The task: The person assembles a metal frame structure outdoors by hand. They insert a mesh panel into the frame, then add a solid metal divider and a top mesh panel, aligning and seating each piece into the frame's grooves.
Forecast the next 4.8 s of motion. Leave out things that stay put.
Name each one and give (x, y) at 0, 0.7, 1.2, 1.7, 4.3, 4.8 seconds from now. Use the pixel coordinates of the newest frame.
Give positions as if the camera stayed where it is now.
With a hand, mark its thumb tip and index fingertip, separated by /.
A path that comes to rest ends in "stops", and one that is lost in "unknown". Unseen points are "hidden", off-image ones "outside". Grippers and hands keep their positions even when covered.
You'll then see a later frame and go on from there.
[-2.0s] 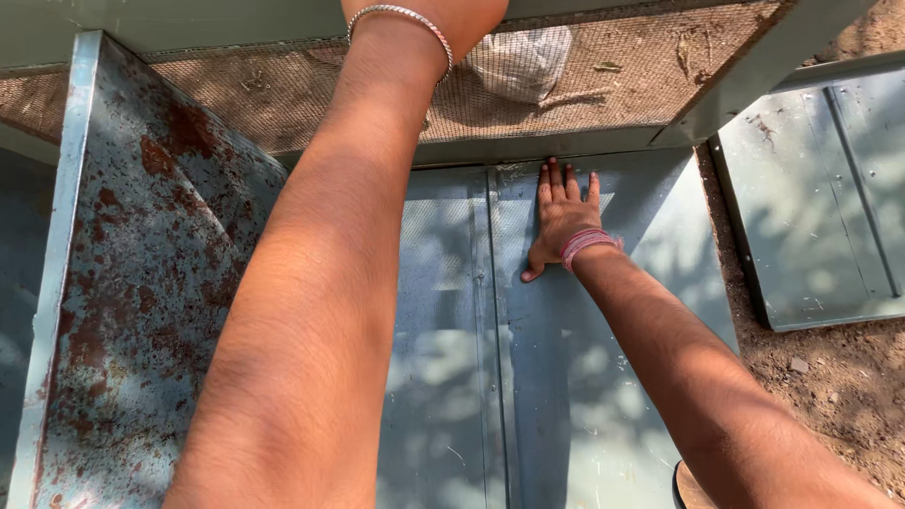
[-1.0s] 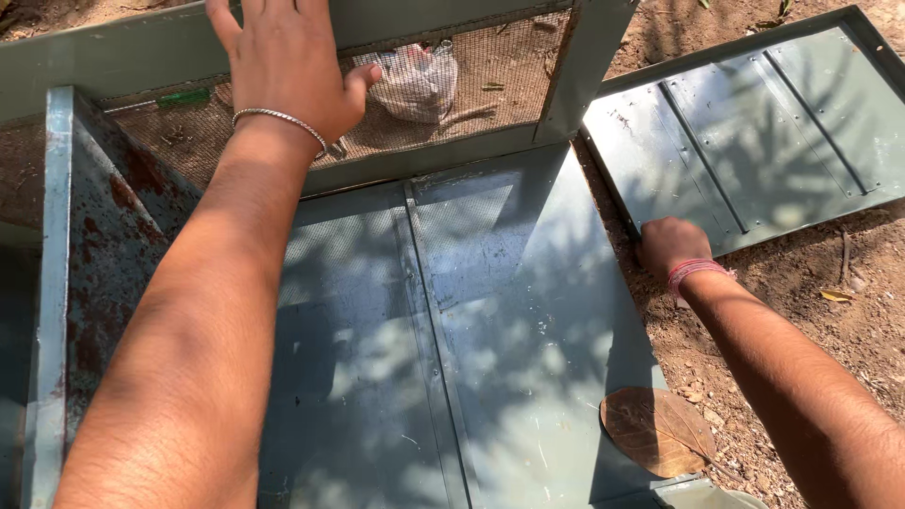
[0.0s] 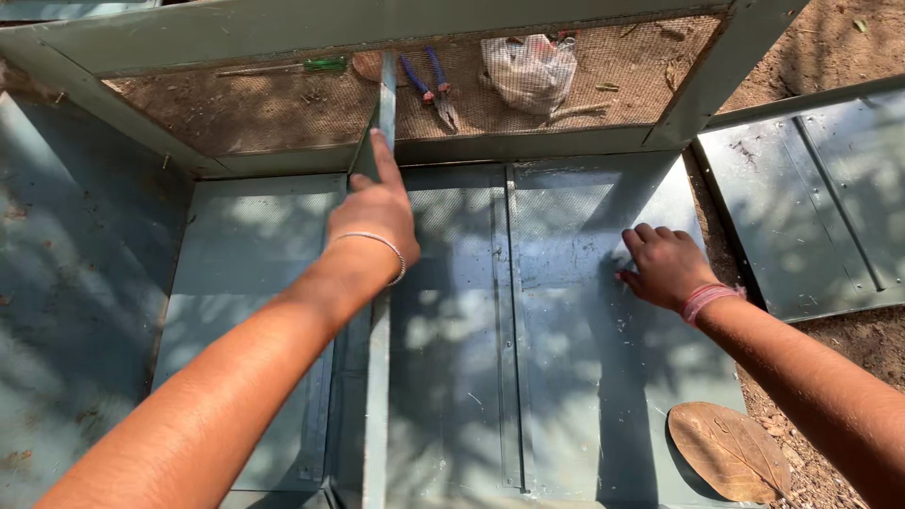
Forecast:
rusty metal divider panel: (365, 318) (234, 323) (241, 309) (256, 245) (263, 414) (263, 414)
green ribbed metal tray panel: (834, 205) (834, 205) (834, 205) (826, 171) hidden (651, 183)
left hand: (400, 243)/(361, 133) (222, 230)/(146, 124) (247, 199)/(167, 139) (252, 139)/(181, 103) (397, 215)/(351, 93) (445, 212)/(427, 181)
right hand: (620, 276)/(634, 242) (688, 274)/(723, 248) (746, 278)/(749, 264) (738, 262)/(741, 248) unknown

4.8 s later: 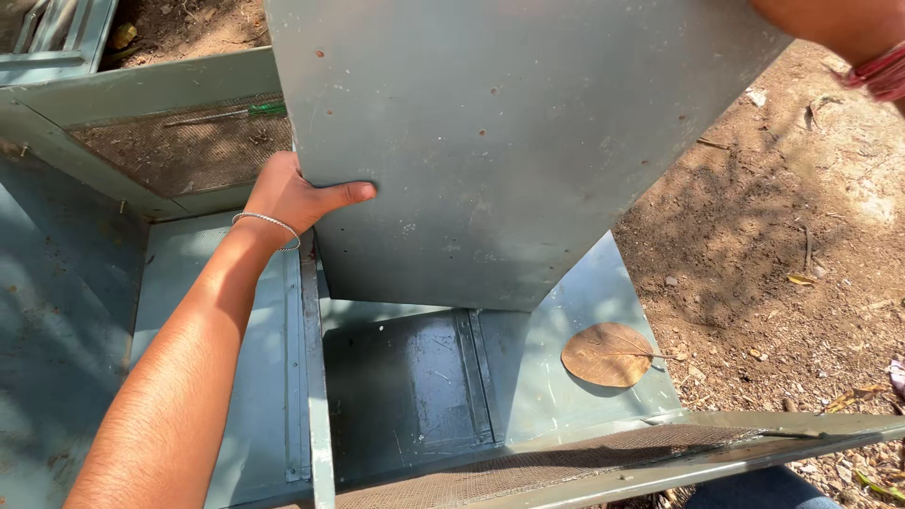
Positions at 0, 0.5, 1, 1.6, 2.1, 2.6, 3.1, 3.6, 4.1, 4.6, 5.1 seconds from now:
rusty metal divider panel: (314, 353) (314, 353) (314, 353) (314, 353) (314, 353) (281, 319) (191, 315) (197, 317) (263, 312) (225, 310) (224, 318)
green ribbed metal tray panel: (495, 127) (421, 146) (387, 210) (445, 250) (453, 270) (533, 281) (565, 250) (550, 253) (553, 247) (556, 226) (561, 227)
left hand: (369, 195)/(353, 175) (330, 187)/(313, 173) (337, 181)/(332, 193) (427, 164)/(438, 175) (422, 251)/(402, 197) (304, 284)/(290, 230) (144, 300)/(119, 241) (220, 263)/(155, 179) (273, 221)/(277, 178) (197, 251)/(174, 180) (237, 223)/(139, 144)

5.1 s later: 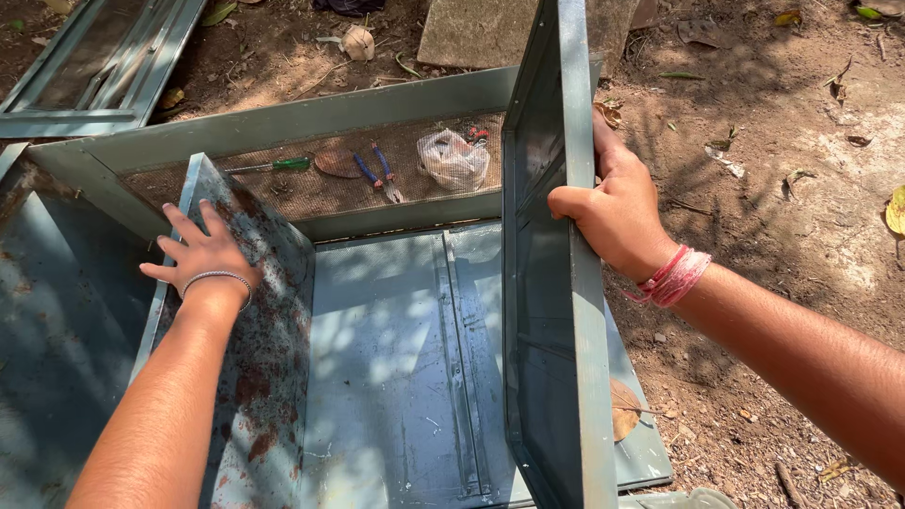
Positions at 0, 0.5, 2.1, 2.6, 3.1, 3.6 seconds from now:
green ribbed metal tray panel: (556, 283) (555, 284) (614, 206) (724, 231) (752, 237) (767, 241)
left hand: (270, 271)/(203, 199) (629, 353)/(552, 263) (580, 349)/(569, 294) (680, 323)/(709, 301) (639, 306)/(679, 235) (621, 293)/(614, 272)
right hand: (557, 198)/(571, 98) (548, 178)/(569, 97) (736, 21)/(650, 82) unknown

